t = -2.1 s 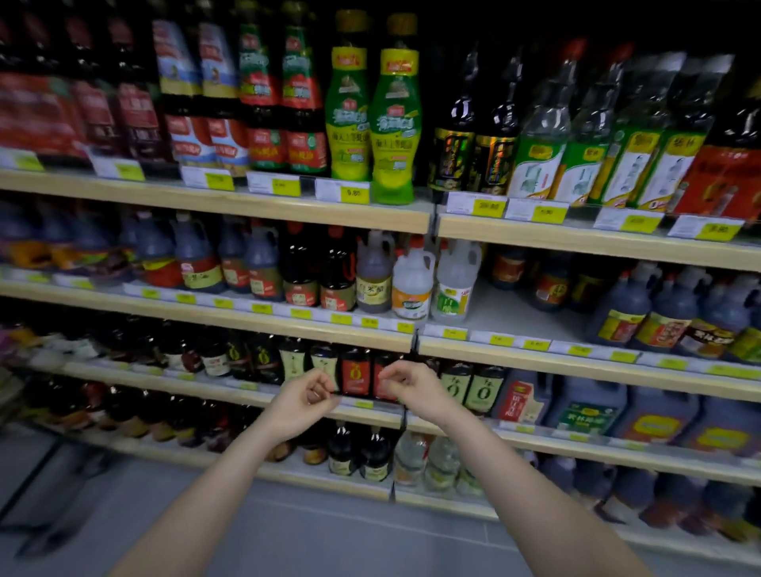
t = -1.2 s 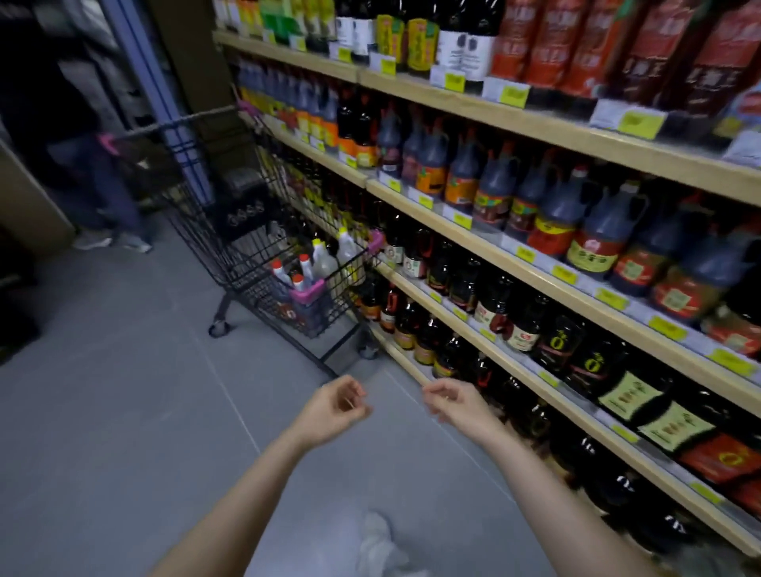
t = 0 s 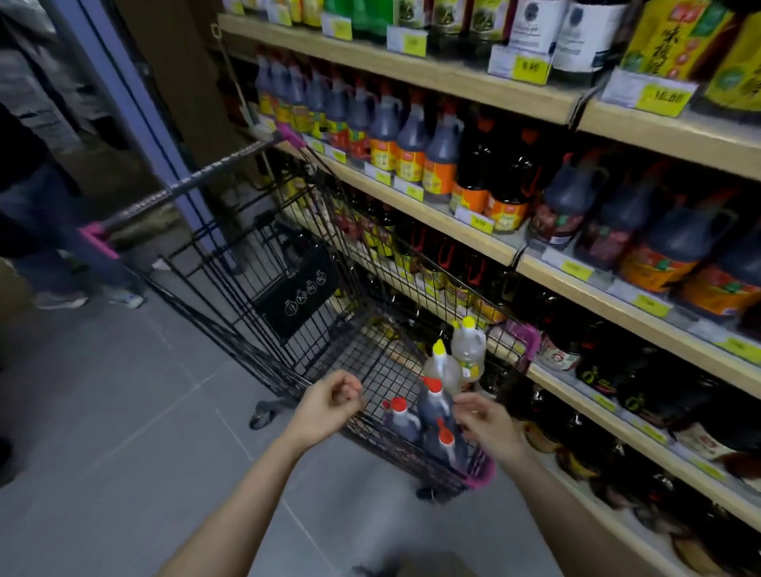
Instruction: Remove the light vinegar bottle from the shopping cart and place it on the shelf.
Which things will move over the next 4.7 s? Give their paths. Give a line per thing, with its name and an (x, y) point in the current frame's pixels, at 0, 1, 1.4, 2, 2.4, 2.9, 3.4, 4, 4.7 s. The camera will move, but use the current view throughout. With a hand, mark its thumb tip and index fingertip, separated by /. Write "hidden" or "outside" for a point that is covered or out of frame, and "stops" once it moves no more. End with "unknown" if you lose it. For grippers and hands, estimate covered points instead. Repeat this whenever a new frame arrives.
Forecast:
pale vinegar bottle with yellow cap: (441, 371) (438, 361) (414, 320) (398, 330) (395, 340) (399, 312) (454, 373) outside outside
pale vinegar bottle with yellow cap: (468, 350) (468, 350) (468, 350) (468, 350) (463, 350) (463, 343) (505, 465) outside hidden
left hand: (362, 399)/(360, 393) (373, 347)/(373, 341) (399, 333)/(399, 306) (400, 340)/(398, 312) (400, 349)/(395, 321) (404, 324)/(401, 295) (448, 401)/(464, 355) outside outside
right hand: (453, 414)/(450, 407) (430, 346)/(443, 339) (429, 294)/(431, 293) (466, 333)/(484, 328) (460, 332)/(465, 333) (492, 299)/(488, 314) (564, 433)/(551, 435) outside unknown

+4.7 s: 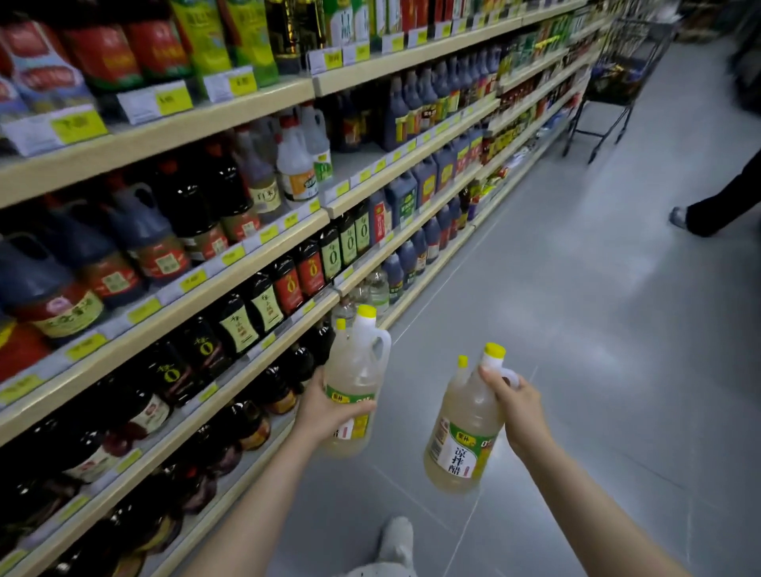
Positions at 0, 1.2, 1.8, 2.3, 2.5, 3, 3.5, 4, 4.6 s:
pale vinegar bottle with yellow cap: (353, 384) (427, 186) (379, 116) (362, 127) (366, 125) (366, 126) (366, 126) (338, 130) (351, 118)
pale vinegar bottle with yellow cap: (467, 422) (482, 195) (450, 161) (443, 150) (439, 146) (414, 150) (372, 181) (347, 186) (357, 170)
left hand: (376, 407)/(346, 366) (441, 199)/(417, 181) (397, 131)/(366, 116) (382, 134)/(349, 132) (383, 136)/(348, 133) (426, 163)/(400, 157) (388, 185)/(360, 182) (365, 186)/(333, 187) (375, 174)/(345, 170)
right hand: (475, 370)/(476, 379) (477, 169)/(477, 176) (450, 134)/(449, 144) (436, 126)/(433, 140) (428, 124)/(427, 135) (402, 127)/(405, 131) (385, 137)/(386, 135) (331, 146)/(339, 131) (386, 180)/(358, 167)

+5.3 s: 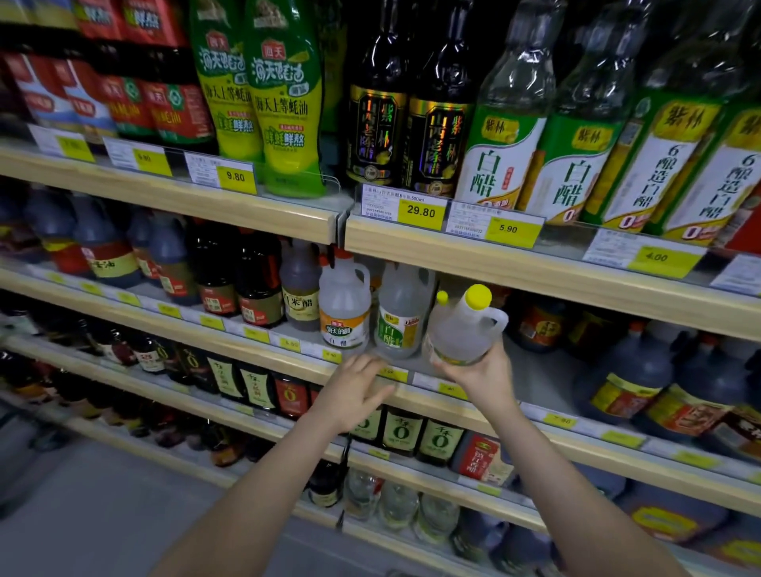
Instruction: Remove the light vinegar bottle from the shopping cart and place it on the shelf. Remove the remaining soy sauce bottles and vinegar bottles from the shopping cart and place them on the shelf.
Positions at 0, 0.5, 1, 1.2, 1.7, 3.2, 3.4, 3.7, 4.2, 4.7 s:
left hand: (394, 382)/(387, 360) (391, 385)/(384, 354) (147, 536)/(154, 513) outside/(45, 569) outside outside outside outside outside outside
right hand: (429, 354)/(466, 323) (430, 359)/(464, 325) (286, 483)/(305, 444) (163, 541)/(173, 519) outside outside outside outside outside outside

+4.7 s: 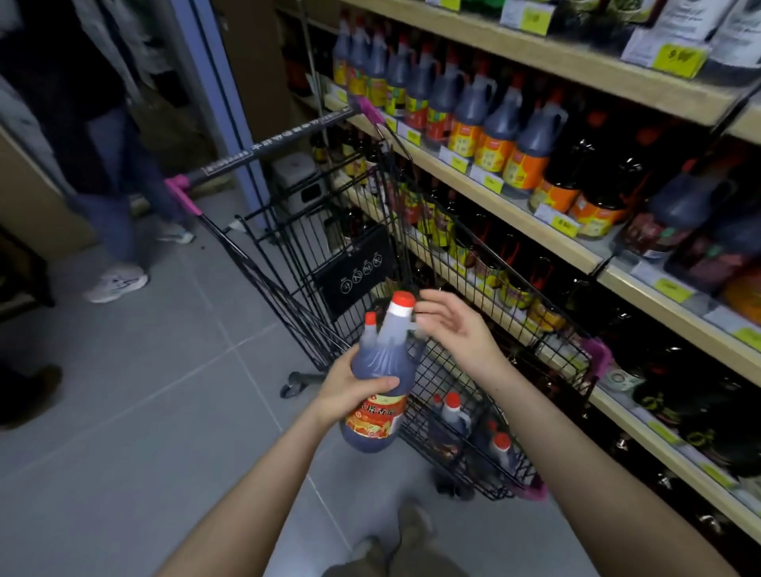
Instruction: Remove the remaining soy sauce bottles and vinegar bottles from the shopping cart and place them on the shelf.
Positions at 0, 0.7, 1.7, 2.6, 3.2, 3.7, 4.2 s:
dark bottle with red cap and red-orange label: (380, 381) (363, 391) (523, 442) hidden hidden hidden hidden
dark bottle with red cap and red-orange label: (448, 425) (447, 419) (616, 528) hidden hidden hidden hidden
left hand: (401, 386)/(391, 354) (378, 384)/(362, 366) (550, 455)/(540, 406) unknown
right hand: (418, 321)/(417, 296) (447, 405)/(450, 403) outside/(758, 467) unknown

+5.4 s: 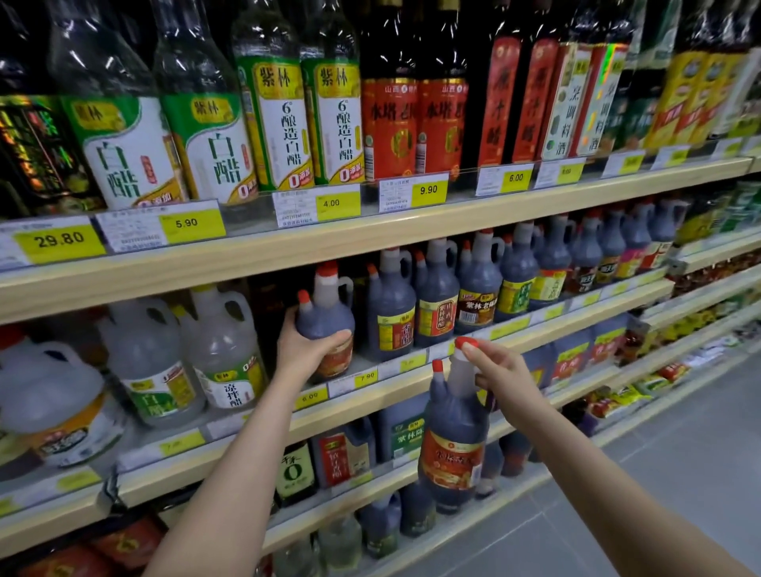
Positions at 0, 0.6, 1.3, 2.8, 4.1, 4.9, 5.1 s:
dark bottle with red cap and red-orange label: (453, 433) (412, 413) (258, 465) (305, 332) (286, 336) stops
left hand: (346, 331)/(307, 304) (386, 428)/(326, 376) (301, 472)/(245, 442) (272, 428)/(228, 403) outside unknown
right hand: (461, 343)/(453, 339) (398, 321)/(388, 319) (335, 350)/(336, 306) (291, 364)/(311, 305) outside unknown

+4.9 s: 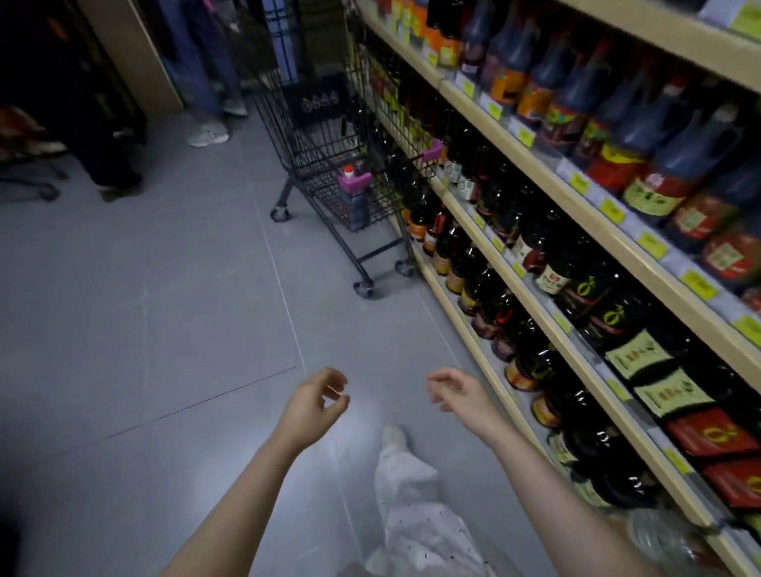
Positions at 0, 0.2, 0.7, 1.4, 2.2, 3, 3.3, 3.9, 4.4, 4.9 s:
dark bottle with red cap and yellow circle on label: (353, 200) (353, 200) (353, 200) (353, 200) (349, 180) (337, 154) (358, 201) (469, 368) (655, 513) outside
left hand: (344, 397)/(346, 387) (331, 328)/(331, 319) (298, 219)/(299, 214) (301, 128)/(302, 130) (319, 138)/(314, 142) (320, 109)/(341, 135) (329, 159)/(355, 182) (456, 344)/(477, 367) (712, 449)/(694, 530) outside
right hand: (432, 386)/(427, 381) (409, 315)/(405, 311) (355, 213)/(351, 210) (333, 146)/(333, 136) (350, 153)/(352, 158) (356, 75)/(368, 84) (393, 130)/(414, 136) (426, 340)/(513, 351) (662, 463)/outside outside

